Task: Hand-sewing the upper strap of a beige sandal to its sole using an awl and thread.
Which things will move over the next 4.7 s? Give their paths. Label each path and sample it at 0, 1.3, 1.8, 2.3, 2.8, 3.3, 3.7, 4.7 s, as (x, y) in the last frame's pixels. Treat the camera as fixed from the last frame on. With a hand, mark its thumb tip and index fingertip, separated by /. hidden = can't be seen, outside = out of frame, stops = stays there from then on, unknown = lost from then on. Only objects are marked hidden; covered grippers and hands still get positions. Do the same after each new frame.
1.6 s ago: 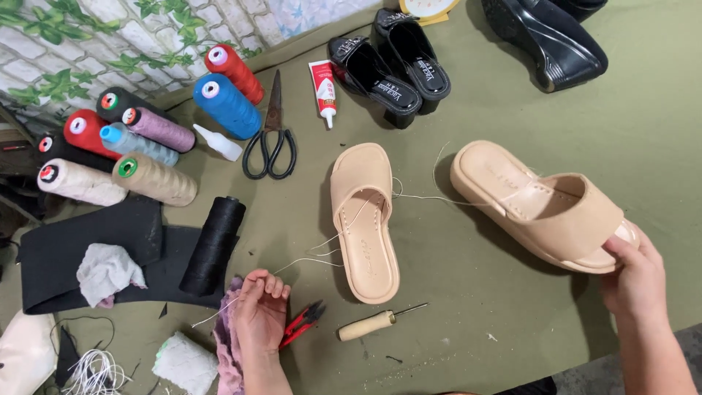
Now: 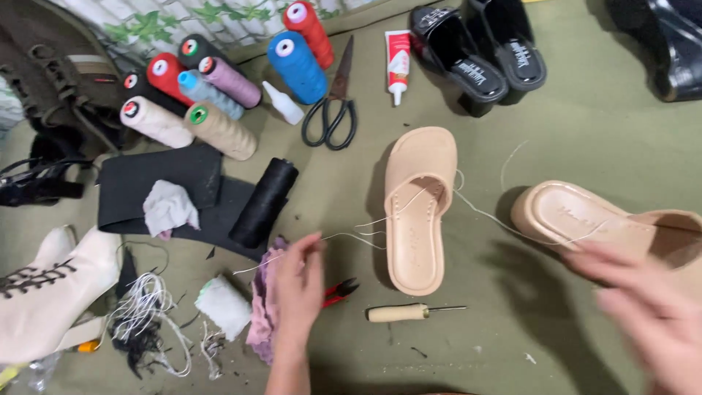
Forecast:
beige slide sandal with partly sewn strap: (418, 211) (418, 211) (418, 211) (418, 211) (413, 213) (403, 234) (404, 235) (414, 242)
wooden-handled awl: (406, 313) (406, 313) (406, 313) (406, 313) (406, 313) (406, 313) (418, 319) (349, 315)
long white sewing thread: (346, 234) (346, 193) (324, 198) (317, 252) stops
left hand: (315, 252)/(320, 236) (260, 202)/(276, 209) (128, 223)/(138, 226) (127, 290)/(94, 276) (327, 325)/(317, 296) (332, 327)/(326, 303) (400, 333)/(401, 310) (350, 338)/(342, 326)
right hand: (603, 298)/(579, 265) (584, 287)/(567, 280) unknown

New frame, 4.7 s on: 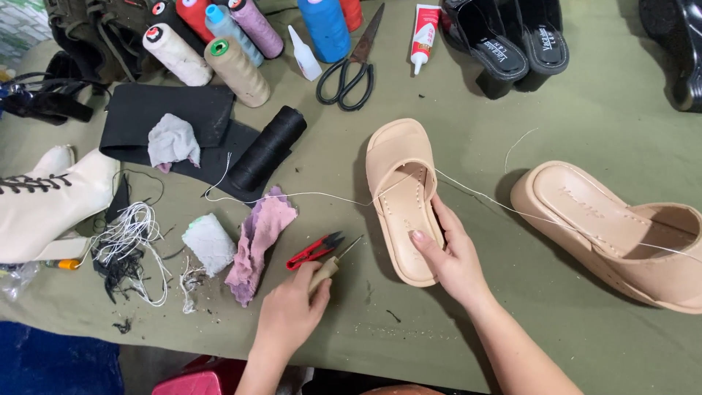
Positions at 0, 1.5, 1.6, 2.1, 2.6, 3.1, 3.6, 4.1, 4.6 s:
beige slide sandal with partly sewn strap: (405, 202) (409, 203) (408, 205) (410, 205) (411, 205) (413, 205) (402, 211) (434, 217) (437, 230)
wooden-handled awl: (328, 269) (393, 189) (393, 188) (401, 187) (401, 186) (403, 185) (420, 201) (434, 215) (430, 211)
left hand: (325, 285)/(320, 274) (379, 212)/(367, 214) (377, 211)/(367, 216) (361, 217)/(371, 213) (357, 215)/(371, 203) (360, 213)/(374, 197) (381, 200)/(372, 208) (417, 217)/(413, 225) (401, 228)/(409, 231)
right hand: (416, 233)/(429, 192) (414, 239)/(428, 200) (414, 240)/(429, 200) (418, 238)/(426, 199) (418, 240)/(427, 199) (419, 240)/(428, 199) (419, 248)/(435, 205) (450, 276)/(465, 239) (433, 273)/(460, 238)

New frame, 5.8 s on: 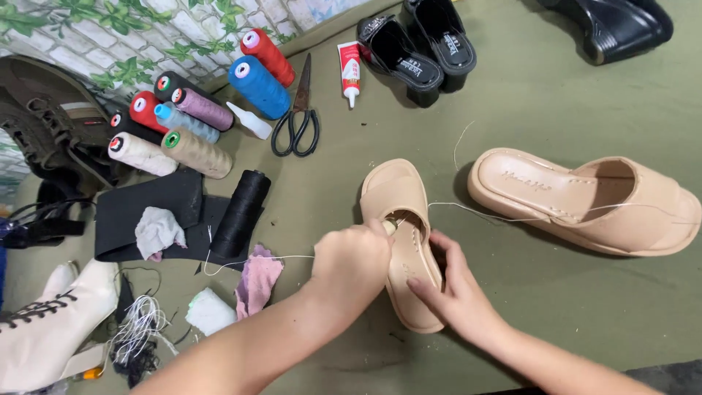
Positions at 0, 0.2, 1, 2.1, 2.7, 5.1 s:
beige slide sandal with partly sewn strap: (405, 244) (407, 242) (407, 240) (394, 236) (391, 237) (398, 247)
wooden-handled awl: (387, 228) (388, 227) (384, 225) (375, 215) (372, 222) (368, 232)
left hand: (387, 238)/(364, 251) (388, 238)/(363, 247) (385, 241)/(359, 238) (386, 218)/(363, 230) (377, 228)/(352, 216) (368, 378)/(396, 365)
right hand: (412, 280)/(429, 235) (397, 277)/(437, 217) (400, 280)/(434, 207) (398, 298)/(426, 218) (393, 305)/(424, 220) unknown

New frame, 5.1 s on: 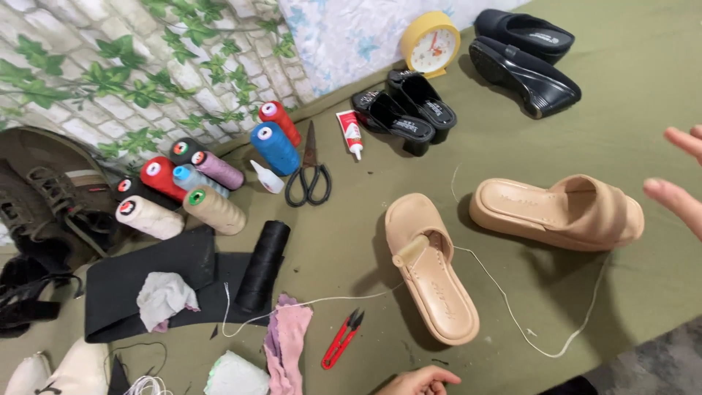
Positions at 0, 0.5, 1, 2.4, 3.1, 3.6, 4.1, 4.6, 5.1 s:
beige slide sandal with partly sewn strap: (429, 269) (429, 269) (429, 269) (426, 268) (416, 268) (414, 266) (413, 267) (424, 263) (428, 266)
wooden-handled awl: (411, 251) (411, 251) (411, 251) (421, 246) (399, 260) (401, 262) (394, 274) (410, 258) (426, 236)

